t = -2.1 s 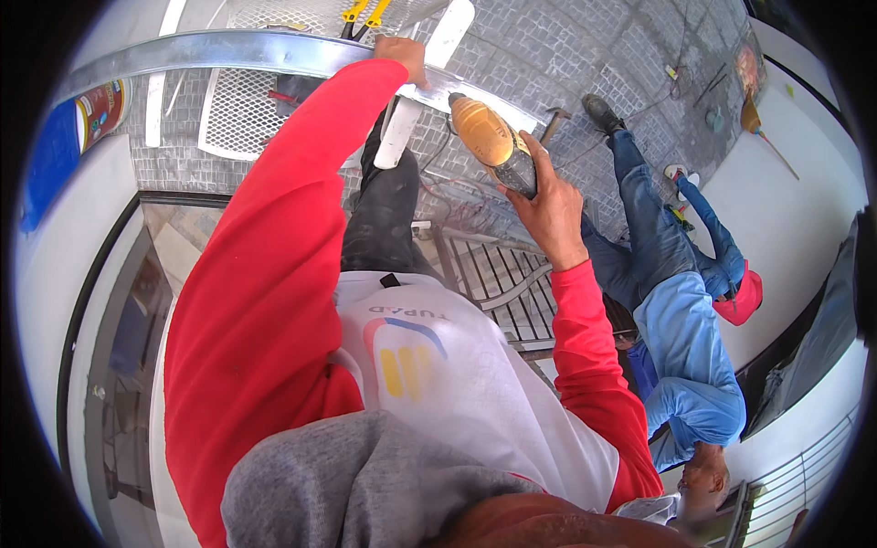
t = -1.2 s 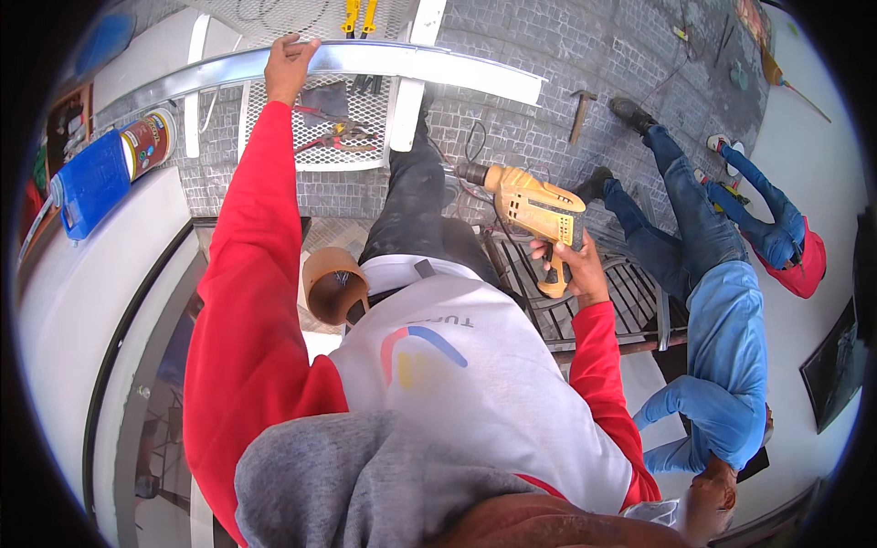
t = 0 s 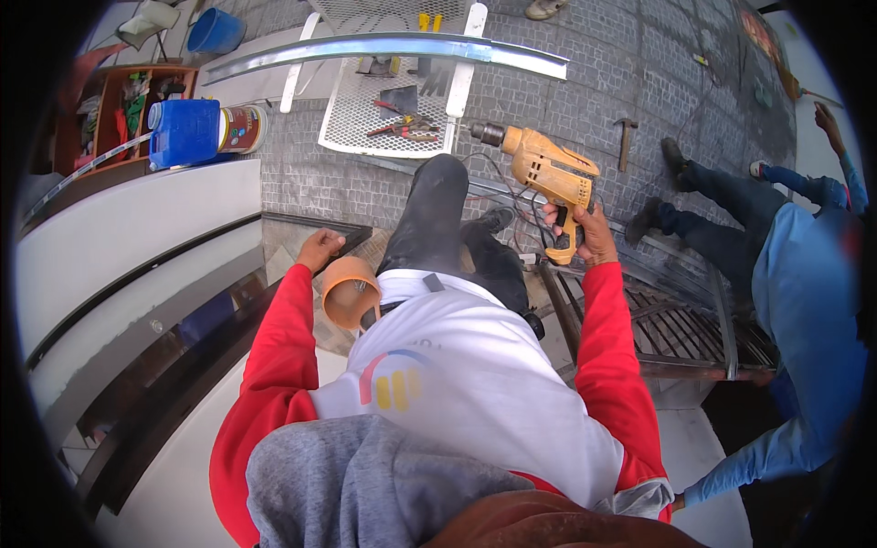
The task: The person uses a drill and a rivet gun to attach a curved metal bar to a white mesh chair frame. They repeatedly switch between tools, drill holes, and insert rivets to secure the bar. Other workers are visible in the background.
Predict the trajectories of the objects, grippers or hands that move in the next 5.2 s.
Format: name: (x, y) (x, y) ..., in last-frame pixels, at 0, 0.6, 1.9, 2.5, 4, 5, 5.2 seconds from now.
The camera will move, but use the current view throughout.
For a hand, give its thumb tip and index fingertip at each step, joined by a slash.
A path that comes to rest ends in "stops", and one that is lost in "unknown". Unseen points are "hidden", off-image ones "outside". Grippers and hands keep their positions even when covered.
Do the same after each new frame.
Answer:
yellow-orange electric drill: (552, 171) (426, 128) (422, 106) stops
rivet gun with yellow handles: (428, 33) (428, 33) (425, 79) (418, 77) (413, 109) (403, 49) (402, 29)
left hand: (342, 240)/(338, 239) (362, 156)/(359, 149) (385, 83)/(383, 80) (369, 69)/(367, 72) (372, 48)/(374, 43) (408, 78)/(408, 50) (396, 82)/(392, 62)
right hand: (577, 206)/(556, 193) (444, 138)/(431, 147) (438, 71)/(453, 66) (428, 67)/(435, 72) (437, 119)/(430, 119) (445, 57)/(427, 49) (445, 53)/(432, 57)

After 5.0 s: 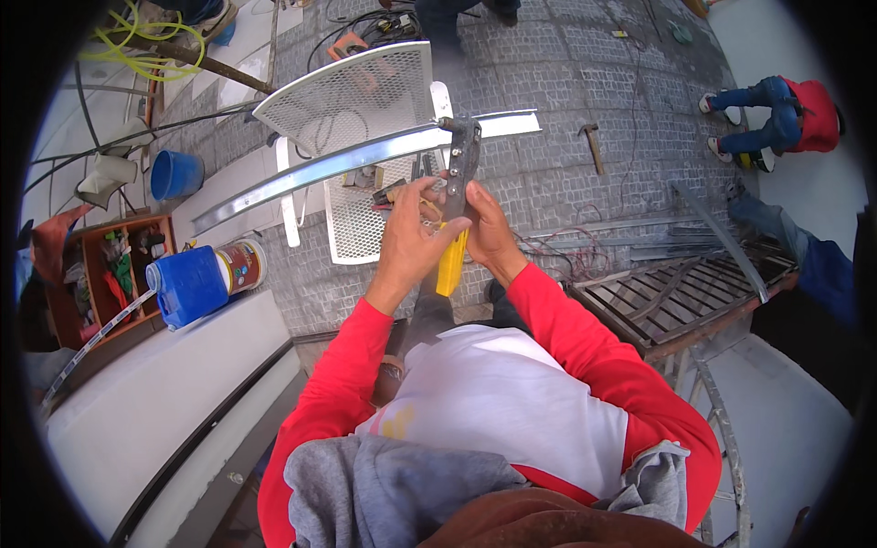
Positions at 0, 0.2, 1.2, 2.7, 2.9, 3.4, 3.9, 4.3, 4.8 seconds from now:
rivet gun with yellow handles: (456, 203) (443, 180) (519, 262) (516, 236) (505, 195) (502, 173) (495, 169) stops
long silver metal bar: (367, 153) (367, 153) (388, 150) (398, 146) (399, 145) (392, 144) (379, 143) (367, 146) (367, 146)
left hand: (449, 214)/(436, 185) (441, 221)/(426, 201) (412, 166)/(407, 138) (389, 168)/(390, 129) (390, 165)/(391, 128) (391, 163)/(393, 127) (404, 143)/(395, 123) (530, 209)/(508, 197) (519, 201)/(511, 199)
right hand: (472, 183)/(447, 176) (464, 175)/(448, 178) (525, 239)/(517, 236) (517, 214)/(515, 212) (501, 173)/(504, 174) (483, 147)/(496, 148) (470, 149)/(488, 145) (474, 144)/(483, 145) (467, 164)/(488, 172)

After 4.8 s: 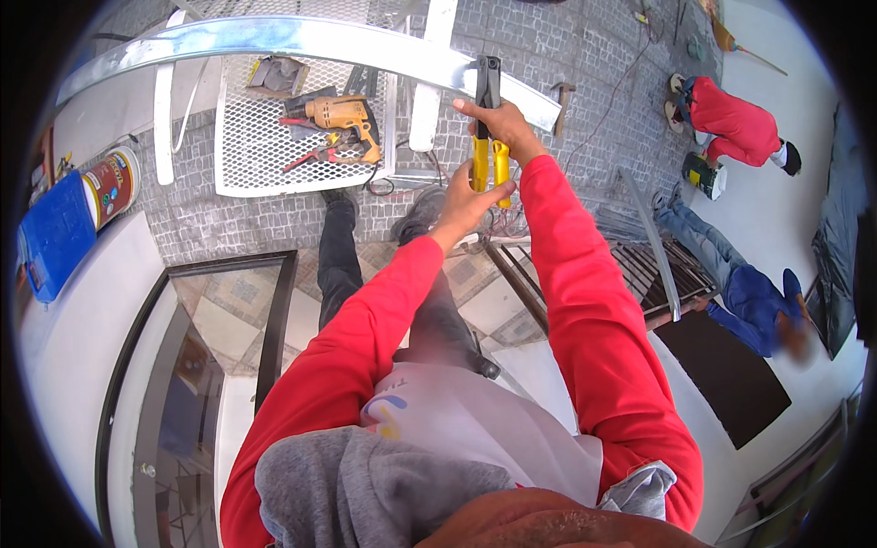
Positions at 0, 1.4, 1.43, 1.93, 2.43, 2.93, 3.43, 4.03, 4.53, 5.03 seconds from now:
rivet gun with yellow handles: (488, 126) (487, 130) (486, 131) (481, 124) (483, 121) (489, 123) (485, 123) (492, 145) (472, 217) (451, 238)
left hand: (510, 183)/(489, 165) (481, 172)/(477, 168) (487, 178)/(478, 169) (491, 190)/(480, 171) (473, 168)/(475, 163) (482, 164)/(475, 167) (501, 192)/(484, 170) (475, 212)/(467, 191) (419, 266)/(415, 248) (430, 306)/(421, 282)
right hand: (454, 106)/(472, 122) (471, 153)/(479, 153) (471, 151)/(478, 153) (458, 138)/(468, 146) (471, 163)/(494, 146) (495, 160)/(498, 147) (463, 173)/(463, 139) (466, 167)/(468, 168) (475, 265)/(477, 246) (438, 248)/(436, 229)

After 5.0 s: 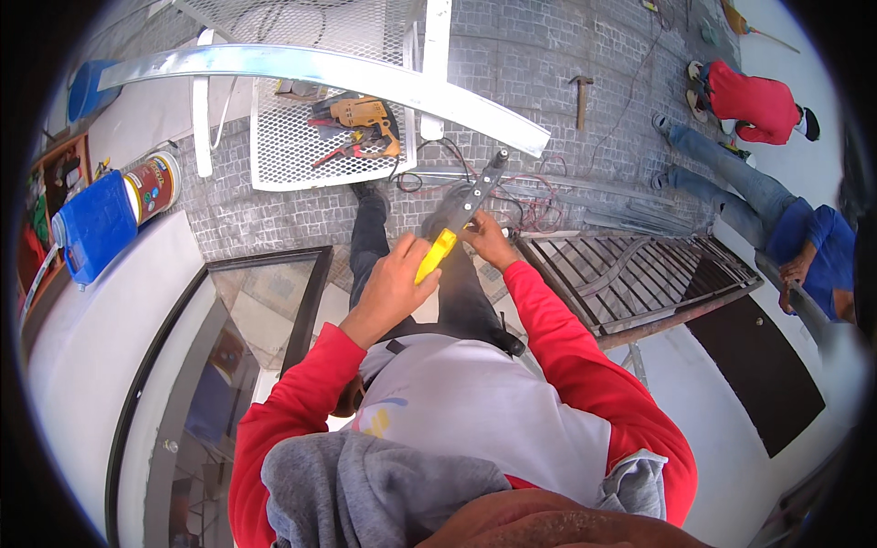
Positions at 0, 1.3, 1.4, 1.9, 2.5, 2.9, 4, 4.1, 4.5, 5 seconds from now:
rivet gun with yellow handles: (463, 216) (451, 268) (453, 266) (429, 219) (420, 204) (436, 173) (477, 178) (477, 173) stops
left hand: (437, 274)/(428, 251) (315, 87)/(318, 81) (313, 87)/(315, 82) (338, 137)/(338, 131) (344, 157)/(338, 141) (430, 243)/(401, 188) (489, 215)/(473, 186) (493, 214)/(476, 183) (499, 214)/(482, 185) (499, 214)/(483, 186)
right hand: (456, 232)/(454, 214) (452, 292)/(443, 270) (454, 291)/(444, 268) (432, 242)/(426, 224) (419, 241)/(407, 209) (404, 223)/(398, 183) (476, 144)/(474, 151) (467, 136)/(471, 144) (463, 138)/(473, 143) (459, 142)/(474, 145)

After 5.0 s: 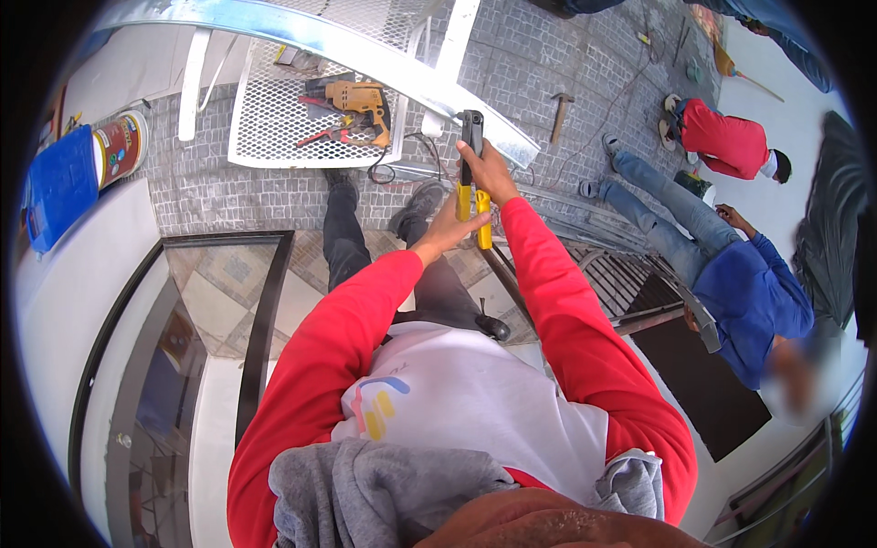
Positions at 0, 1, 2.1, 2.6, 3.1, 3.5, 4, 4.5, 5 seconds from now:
left hand: (490, 219)/(474, 190) (485, 220)/(468, 196) (455, 192)/(458, 201) (477, 233)/(458, 203) (466, 226)/(453, 209) (449, 199)/(458, 199) (455, 197)/(452, 198) (474, 237)/(454, 205) (469, 231)/(453, 204)
right hand: (458, 143)/(468, 148) (442, 141)/(459, 153) (479, 210)/(484, 195) (442, 194)/(455, 187) (434, 187)/(451, 183) (452, 208)/(471, 190) (473, 204)/(481, 187) (443, 192)/(449, 195) (448, 190)/(464, 185)

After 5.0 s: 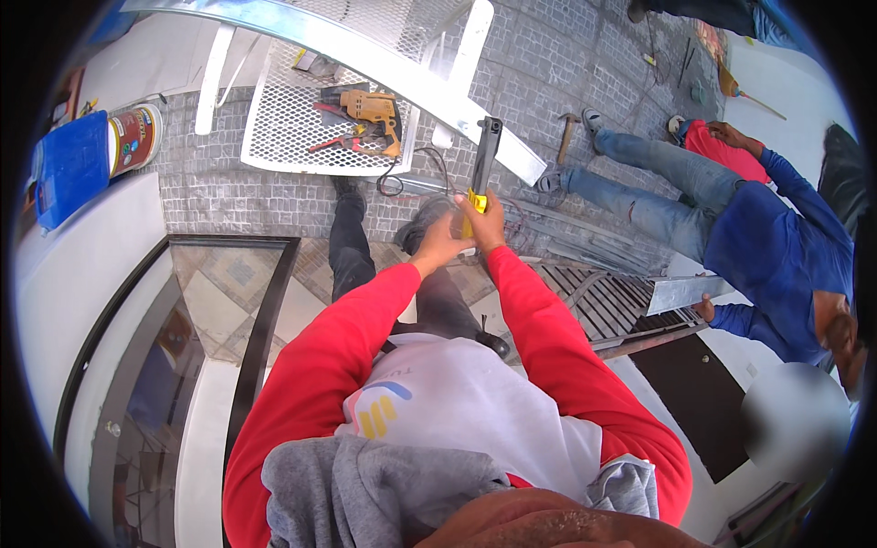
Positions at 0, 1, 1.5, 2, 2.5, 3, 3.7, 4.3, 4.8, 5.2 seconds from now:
yellow-orange electric drill: (370, 108) (370, 108) (370, 108) (370, 108) (370, 108) (370, 108) (406, 153) (447, 247) (477, 277) (485, 298)
rivet gun with yellow handles: (481, 175) (422, 216) (378, 229) (266, 197) (278, 132) (282, 134) (283, 141) stops
long silver metal bar: (351, 48) (351, 48) (351, 48) (351, 48) (351, 48) (351, 48) (351, 48) (351, 48) (351, 48) (372, 55)
left hand: (475, 241)/(459, 215) (389, 255)/(384, 234) (360, 272)/(351, 255) (273, 240)/(267, 233) (271, 162)/(272, 161) (279, 184)/(269, 178) (299, 242)/(296, 238) (422, 257)/(421, 259) (460, 283)/(462, 280) (335, 77)/(366, 39)
right hand: (456, 199)/(471, 196) (425, 237)/(423, 211) (385, 249)/(387, 226) (405, 266)/(401, 245) (399, 237)/(400, 220) (362, 147)/(344, 147) (417, 181)/(409, 183) (464, 284)/(461, 283) (485, 307)/(478, 287) (487, 324)/(480, 310)

